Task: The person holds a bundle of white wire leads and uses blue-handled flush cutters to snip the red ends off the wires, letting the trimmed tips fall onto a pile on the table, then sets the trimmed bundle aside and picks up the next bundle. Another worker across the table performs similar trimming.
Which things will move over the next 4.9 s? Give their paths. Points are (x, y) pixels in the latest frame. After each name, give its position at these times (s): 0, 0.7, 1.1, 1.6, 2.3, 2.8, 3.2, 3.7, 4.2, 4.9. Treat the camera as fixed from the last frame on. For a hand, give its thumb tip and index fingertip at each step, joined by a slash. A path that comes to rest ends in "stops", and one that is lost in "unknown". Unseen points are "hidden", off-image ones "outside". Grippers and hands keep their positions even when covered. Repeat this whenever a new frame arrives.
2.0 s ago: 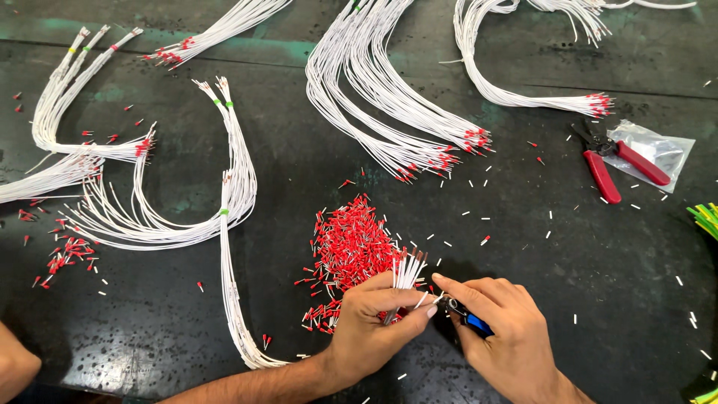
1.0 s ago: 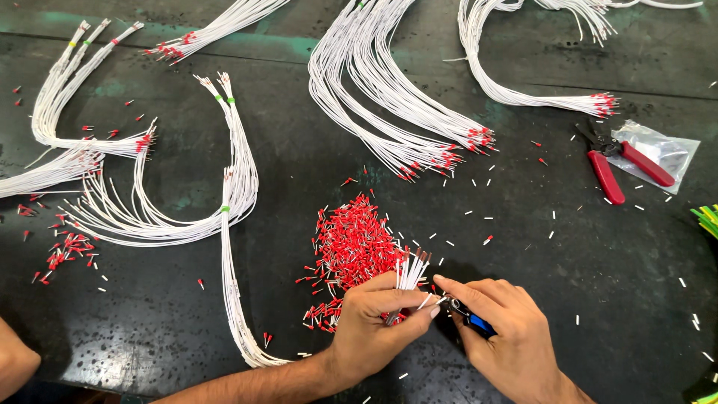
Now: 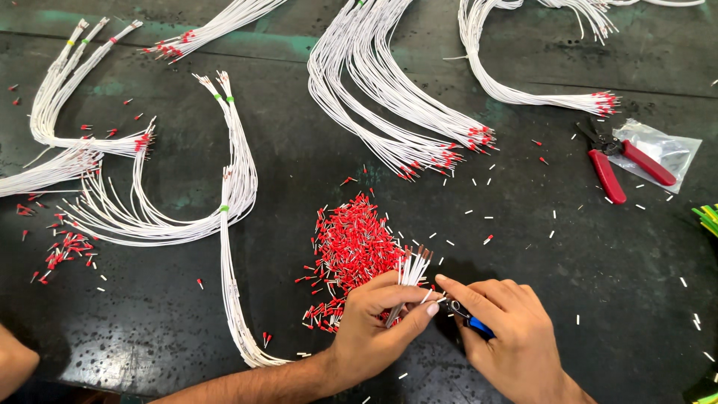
right hand: (462, 320)/(443, 278) (461, 322)/(442, 279) (460, 320)/(441, 279) (460, 320)/(441, 279) (449, 322)/(436, 282) (458, 316)/(441, 277) (458, 318)/(443, 278) (459, 319)/(445, 279) (446, 323)/(434, 287) (454, 322)/(440, 283)

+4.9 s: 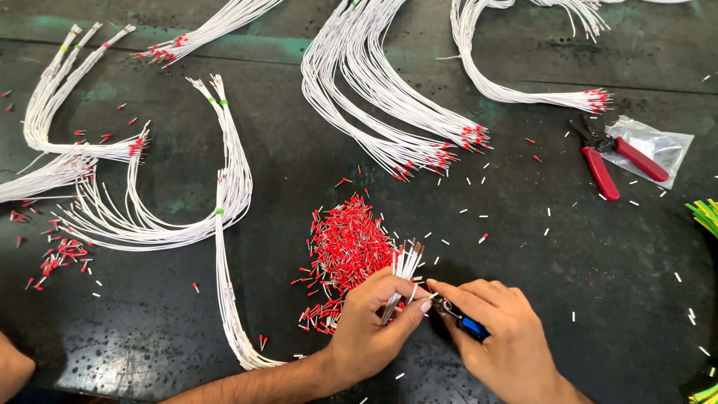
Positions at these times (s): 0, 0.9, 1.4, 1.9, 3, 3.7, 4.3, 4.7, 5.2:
bundle of white wires: (404, 266) (402, 266) (403, 266) (406, 264) (420, 283) (385, 252) (389, 263) (391, 263) (396, 260)
blue-handled flush cutters: (461, 320) (466, 316) (463, 320) (464, 321) (458, 319) (527, 273) (524, 268) (493, 283) (493, 283)
left hand: (423, 307)/(424, 301) (422, 306)/(421, 299) (424, 307)/(422, 298) (422, 304)/(425, 297) (419, 303)/(418, 321) (378, 279)/(378, 307) (403, 299)/(418, 292) (413, 302)/(427, 280) (410, 297)/(427, 278)
right hand: (449, 321)/(435, 282) (452, 316)/(438, 276) (451, 318)/(435, 279) (442, 320)/(431, 290) (432, 318)/(422, 302) (492, 246)/(495, 236) (433, 303)/(428, 270) (440, 306)/(426, 286) (438, 316)/(433, 302)

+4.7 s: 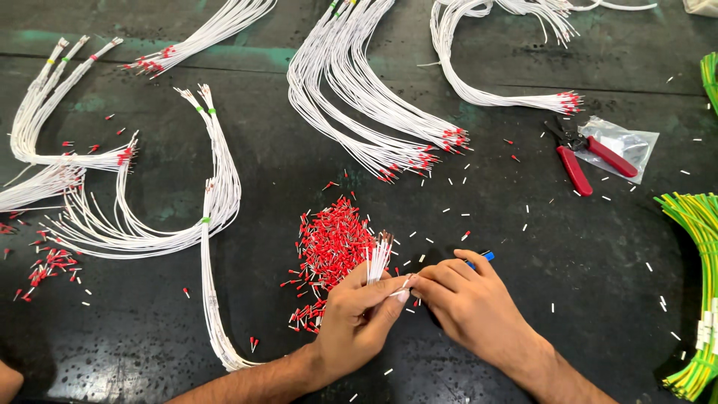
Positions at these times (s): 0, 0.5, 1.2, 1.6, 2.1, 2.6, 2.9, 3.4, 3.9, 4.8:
bundle of white wires: (377, 261) (383, 259) (387, 263) (396, 271) (398, 272) (398, 275) (399, 275) (396, 265) (394, 261) (383, 252)
small red wire ferrule: (417, 302) (426, 295) (439, 285) (433, 288) (433, 287) (428, 294) (427, 296) (421, 287) (425, 291) (408, 272)
left hand: (400, 299)/(412, 277) (397, 294)/(413, 275) (405, 301)/(417, 277) (408, 312)/(423, 294) (408, 314)/(425, 296) (408, 316)/(422, 298) (410, 313)/(420, 300) (393, 304)/(415, 286) (396, 305)/(407, 298) (403, 294)/(408, 289)
right hand: (427, 303)/(413, 284) (426, 312)/(420, 299) (444, 291)/(438, 269) (445, 285)/(434, 274) (448, 291)/(437, 276) (441, 302)/(432, 284) (435, 306)/(430, 273) (433, 304)/(442, 279) (428, 314)/(428, 300) (453, 318)/(449, 257)

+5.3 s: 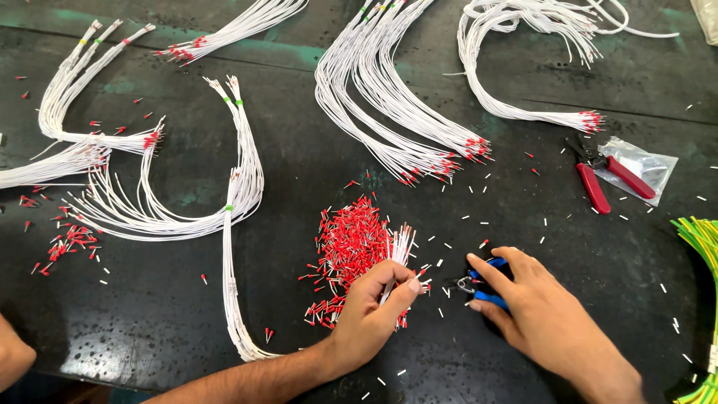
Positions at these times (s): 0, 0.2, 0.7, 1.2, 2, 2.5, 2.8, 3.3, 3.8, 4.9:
bundle of white wires: (399, 249) (395, 248) (392, 250) (387, 246) (391, 253) (396, 258) (396, 258) (395, 259) stops
blue-handled flush cutters: (478, 285) (472, 271) (469, 281) (468, 303) (469, 301) (467, 304) (466, 305) (468, 305) (467, 306) (461, 308)
small red wire ferrule: (422, 272) (418, 269) (420, 272) (413, 268) (423, 280) (426, 287) (426, 284) (426, 286) stops
left hand: (414, 286)/(414, 293) (413, 285)/(415, 291) (420, 294)/(420, 289) (414, 289)/(415, 286) (420, 295)/(413, 294) (420, 298)/(421, 297) (418, 298)/(422, 293) stops
right hand: (478, 308)/(473, 256) (467, 283)/(469, 248) (456, 297)/(471, 267) (449, 313)/(448, 279) (442, 309)/(439, 270) (442, 311)/(435, 270) (443, 313)/(437, 274) (442, 313)/(437, 274) (437, 312)/(431, 275) (433, 315)/(428, 279)

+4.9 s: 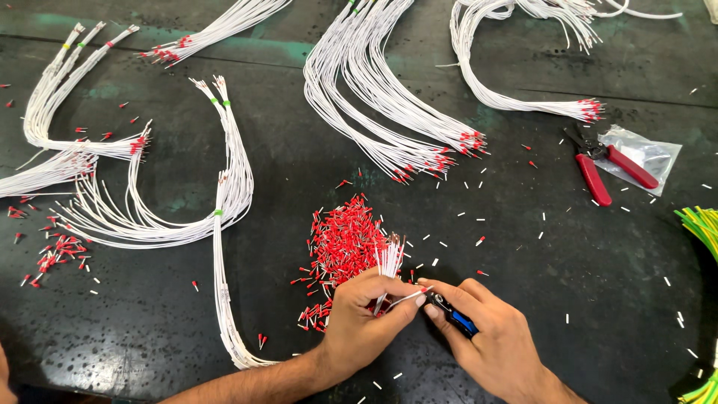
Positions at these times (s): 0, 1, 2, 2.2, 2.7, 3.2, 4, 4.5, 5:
right hand: (430, 314)/(424, 277) (432, 313)/(427, 273) (431, 313)/(427, 275) (429, 315)/(428, 277) (433, 314)/(429, 274) (430, 314)/(428, 275) (432, 328)/(414, 305) (447, 316)/(435, 280) (432, 323)/(423, 288)

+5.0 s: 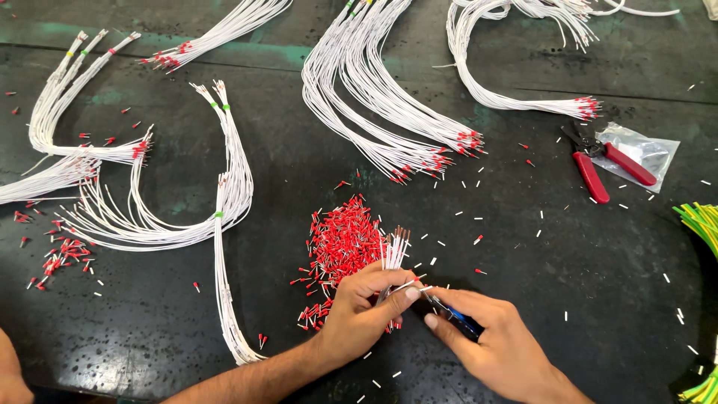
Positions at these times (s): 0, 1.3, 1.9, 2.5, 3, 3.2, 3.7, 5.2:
blue-handled flush cutters: (455, 316) (457, 314) (456, 313) (457, 313) (457, 314) (457, 315) (451, 318) (463, 337)
left hand: (413, 294)/(421, 285) (413, 289)/(421, 281) (416, 297)/(424, 284) (418, 297)/(425, 287) (417, 297)/(425, 287) (416, 297)/(424, 288) (416, 292)/(427, 287) (420, 309)/(422, 301)
right hand: (430, 321)/(421, 286) (442, 315)/(432, 284) (435, 311)/(432, 280) (433, 313)/(432, 283) (432, 313)/(430, 285) (432, 316)/(432, 289) (435, 330)/(414, 317) (449, 323)/(448, 306)

